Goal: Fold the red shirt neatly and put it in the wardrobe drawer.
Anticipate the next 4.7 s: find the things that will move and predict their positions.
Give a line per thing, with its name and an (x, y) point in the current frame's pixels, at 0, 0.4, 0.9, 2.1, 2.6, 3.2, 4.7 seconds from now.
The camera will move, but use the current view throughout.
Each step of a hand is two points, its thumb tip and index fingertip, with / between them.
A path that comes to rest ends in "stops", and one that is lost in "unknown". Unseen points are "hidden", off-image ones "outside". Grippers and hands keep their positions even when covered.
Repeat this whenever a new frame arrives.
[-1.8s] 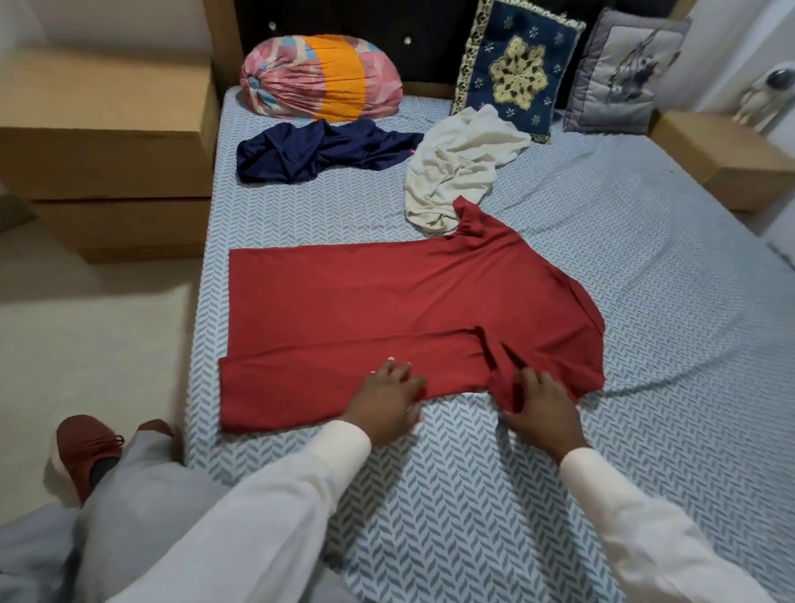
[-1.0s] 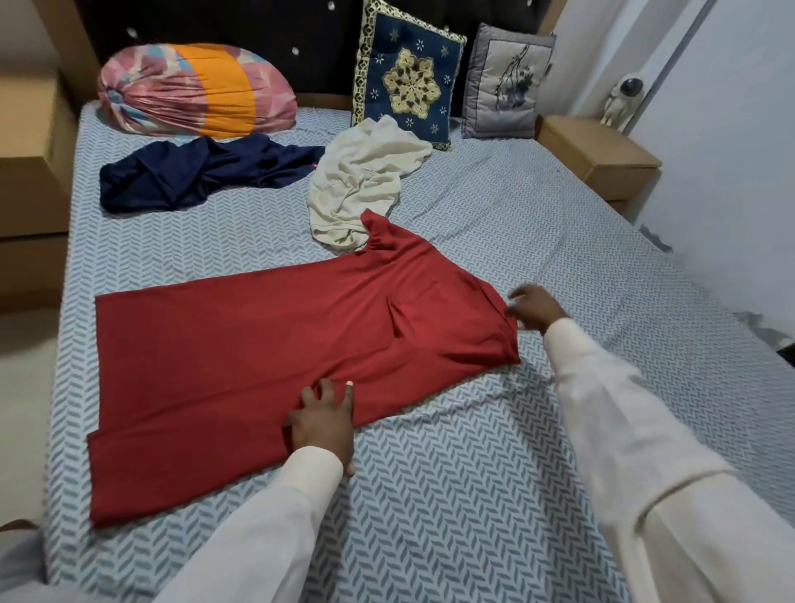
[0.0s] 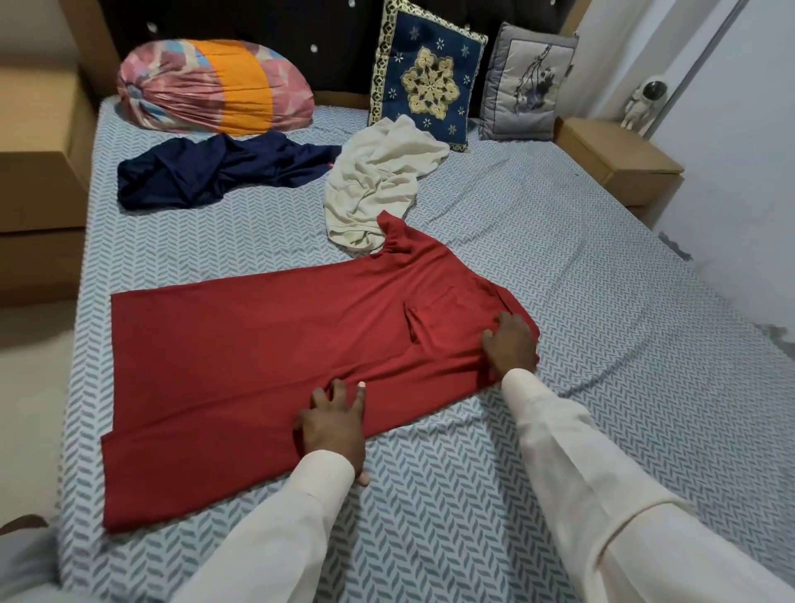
red polo shirt: (329, 352) (333, 354) (320, 359) (358, 372) (354, 372) (346, 378) (336, 383)
left hand: (370, 475)/(363, 377) (285, 416)/(274, 392) (149, 301)/(155, 274) (132, 405)/(130, 405) (220, 407)/(218, 359) (325, 438)/(304, 358) (325, 445)/(313, 338)
right hand: (486, 338)/(496, 331) (408, 325)/(418, 321) (370, 263)/(365, 246) (421, 343)/(421, 337) (401, 343)/(415, 346) (411, 283)/(421, 281) (474, 296)/(473, 296)

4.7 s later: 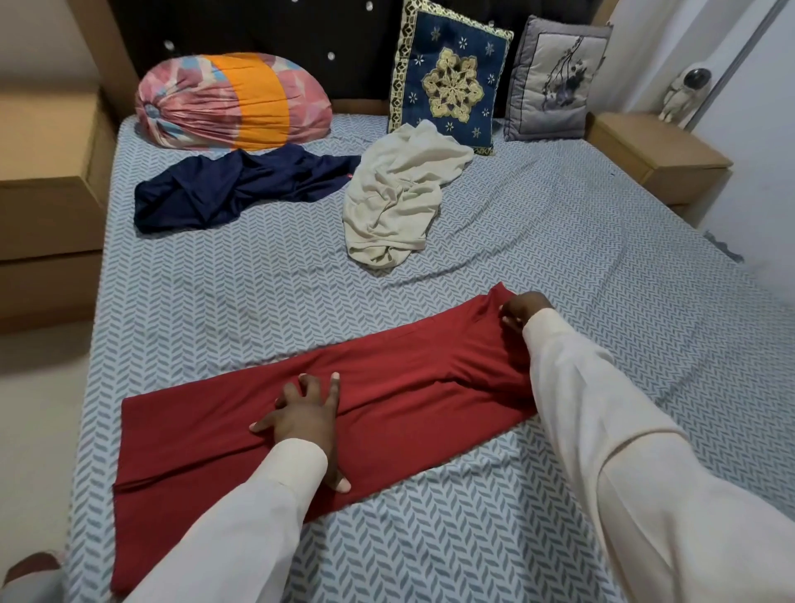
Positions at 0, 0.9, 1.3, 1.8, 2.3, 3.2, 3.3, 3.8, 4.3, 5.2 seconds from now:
red polo shirt: (360, 416) (364, 411) (363, 411) (361, 416) (360, 419) (361, 416) (367, 411) (379, 416) (384, 420) (401, 409)
left hand: (349, 492)/(334, 370) (349, 492)/(336, 368) (349, 492)/(335, 370) (347, 489)/(334, 362) (276, 373)/(271, 361) (284, 404)/(262, 376) (283, 398)/(261, 370) (160, 540)/(104, 500) (143, 543)/(149, 547) (269, 532)/(261, 524)
right hand: (507, 317)/(507, 317) (462, 334)/(465, 313) (491, 344)/(508, 331) (497, 321)/(506, 299) (490, 318)/(506, 297) (492, 328)/(507, 304) (486, 334)/(502, 309) (234, 435)/(243, 425) (104, 486)/(152, 428) (242, 408)/(255, 375)

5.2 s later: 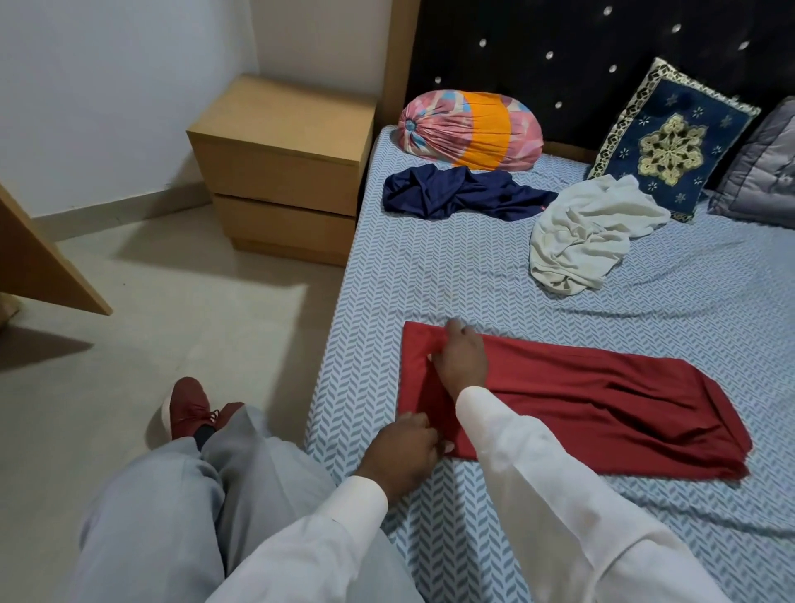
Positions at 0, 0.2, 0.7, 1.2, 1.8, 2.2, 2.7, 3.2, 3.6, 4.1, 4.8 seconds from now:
red polo shirt: (571, 404) (571, 403) (569, 407) (481, 400) (491, 404) (521, 405) (529, 410) (528, 409) (538, 414) (518, 405) (533, 396)
left hand: (450, 443)/(431, 441) (419, 436)/(429, 422) (413, 426)/(407, 420) (257, 392)/(243, 390) (397, 449)/(389, 391) (412, 469)/(429, 435) (432, 484)/(441, 463) (440, 477)/(445, 464) (452, 441)/(434, 422) (450, 446)/(437, 431) (460, 446)/(450, 453)
right hand: (434, 354)/(448, 335) (426, 355)/(433, 348) (408, 370)/(417, 365) (275, 322)/(279, 323) (469, 383)/(464, 334) (579, 406)/(569, 365) (599, 417)/(588, 379) (583, 436)/(580, 396) (492, 396)/(487, 379) (441, 334)/(445, 328) (444, 346)/(453, 331)

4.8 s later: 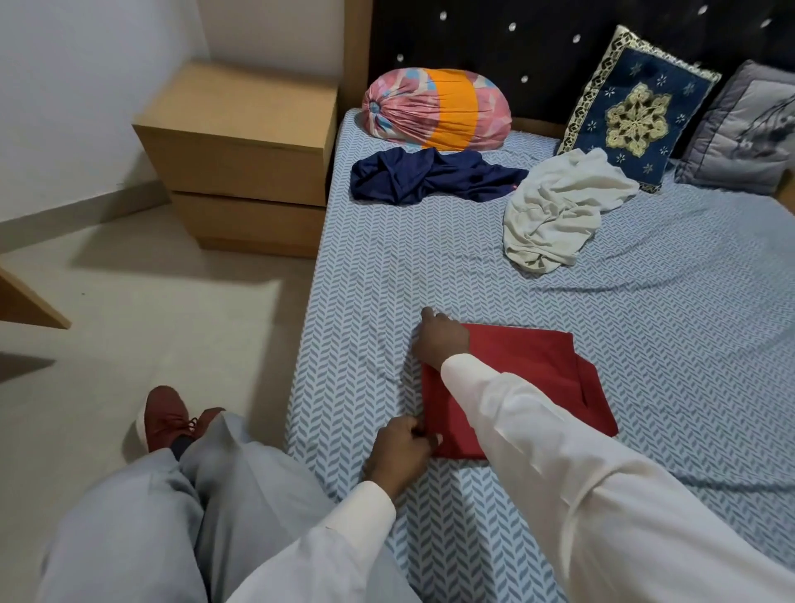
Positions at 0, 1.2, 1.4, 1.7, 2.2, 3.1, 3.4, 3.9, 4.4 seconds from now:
red polo shirt: (512, 379) (422, 389) (420, 389) (422, 387) (434, 381) (498, 502) (443, 441) stops
left hand: (441, 436)/(432, 443) (464, 454)/(457, 474) (471, 455)/(458, 464) (485, 445)/(468, 447) (455, 416)/(453, 397) (423, 364)/(418, 365) (403, 439)/(369, 421) (390, 503)/(363, 488) (384, 409)/(381, 392)
right hand: (422, 335)/(429, 319) (494, 355)/(486, 341) (485, 351)/(484, 346) (486, 343)/(494, 335) (521, 329)/(501, 329) (605, 376)/(603, 365) (491, 435)/(511, 426) (495, 493)/(519, 498) (501, 373)/(504, 379)

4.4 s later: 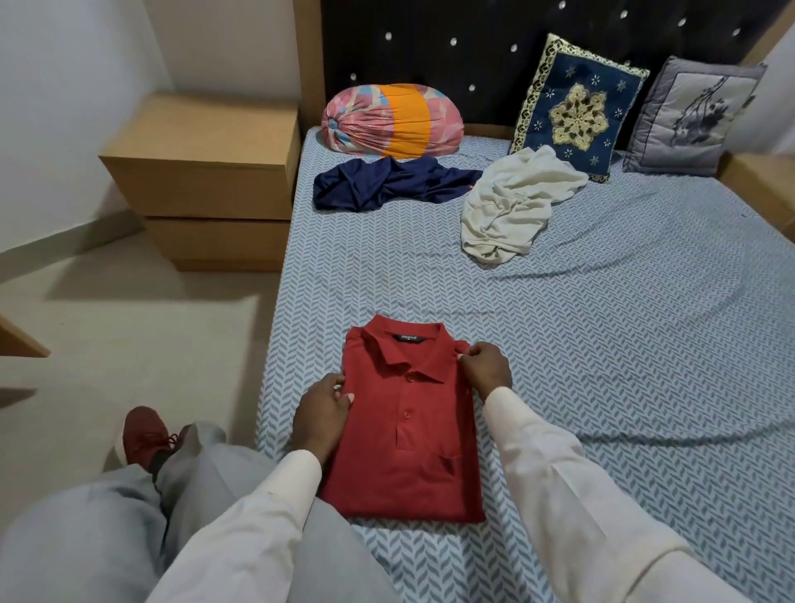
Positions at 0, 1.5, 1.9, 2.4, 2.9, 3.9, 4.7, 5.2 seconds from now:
left hand: (349, 398)/(346, 382) (356, 337)/(353, 342) (358, 338)/(351, 342) (348, 437)/(329, 452) (352, 464)/(322, 477) (335, 487)/(323, 466) (354, 448)/(325, 424) (367, 435)/(337, 389)
right hand: (459, 355)/(463, 361) (462, 353)/(470, 353) (464, 353)/(471, 356) (451, 430)/(470, 444) (454, 427)/(469, 437) (469, 485)/(486, 470) (448, 387)/(473, 379) (446, 421)/(481, 393)

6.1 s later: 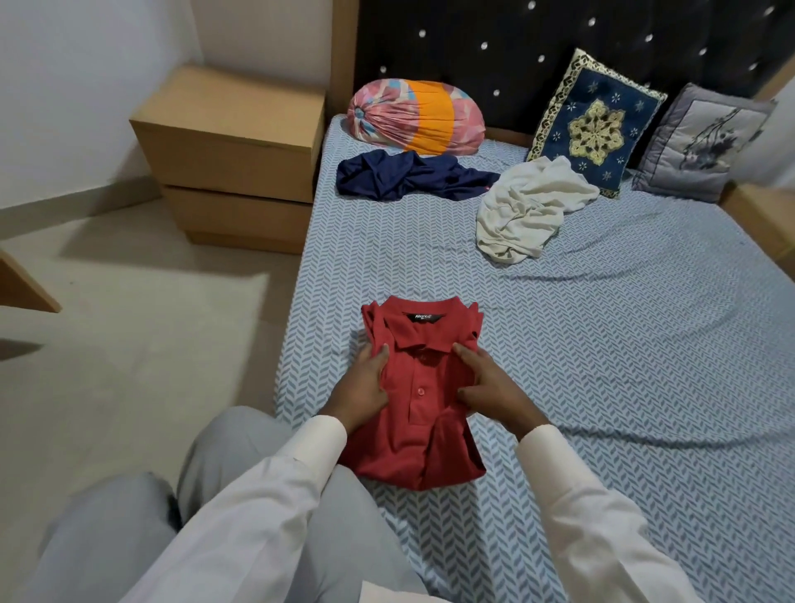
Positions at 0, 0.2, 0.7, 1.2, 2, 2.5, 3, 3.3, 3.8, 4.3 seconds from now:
red polo shirt: (420, 394) (392, 380) (236, 267) outside hidden hidden hidden hidden hidden hidden
left hand: (378, 390)/(384, 342) (361, 373)/(367, 325) (232, 284)/(244, 225) outside unknown
right hand: (464, 394)/(456, 347) (444, 385)/(439, 336) (345, 313)/(343, 249) outside unknown

